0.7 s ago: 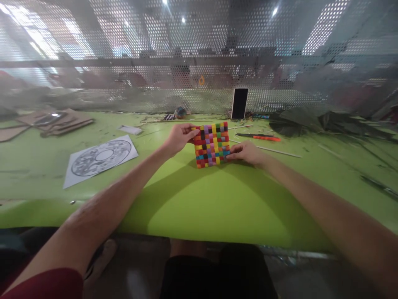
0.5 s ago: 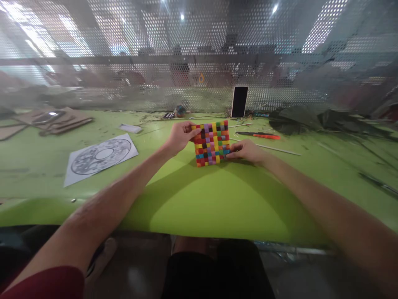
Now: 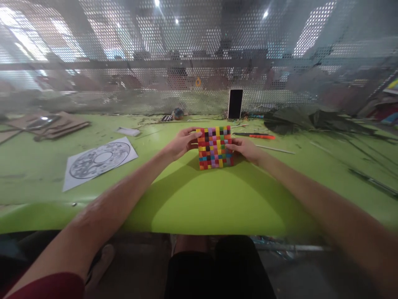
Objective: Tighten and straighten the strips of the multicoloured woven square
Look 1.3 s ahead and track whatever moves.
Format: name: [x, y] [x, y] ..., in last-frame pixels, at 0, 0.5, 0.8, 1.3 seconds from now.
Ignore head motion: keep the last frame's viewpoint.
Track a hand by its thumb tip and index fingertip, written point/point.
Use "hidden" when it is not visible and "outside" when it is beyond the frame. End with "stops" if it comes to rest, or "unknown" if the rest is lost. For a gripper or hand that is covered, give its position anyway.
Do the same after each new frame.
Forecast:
left hand: [203, 132]/[203, 132] [211, 147]/[210, 147] [212, 150]/[211, 151] [211, 150]/[208, 154]
right hand: [223, 146]/[221, 144] [222, 142]/[220, 140] [217, 152]/[216, 149] [217, 152]/[216, 151]

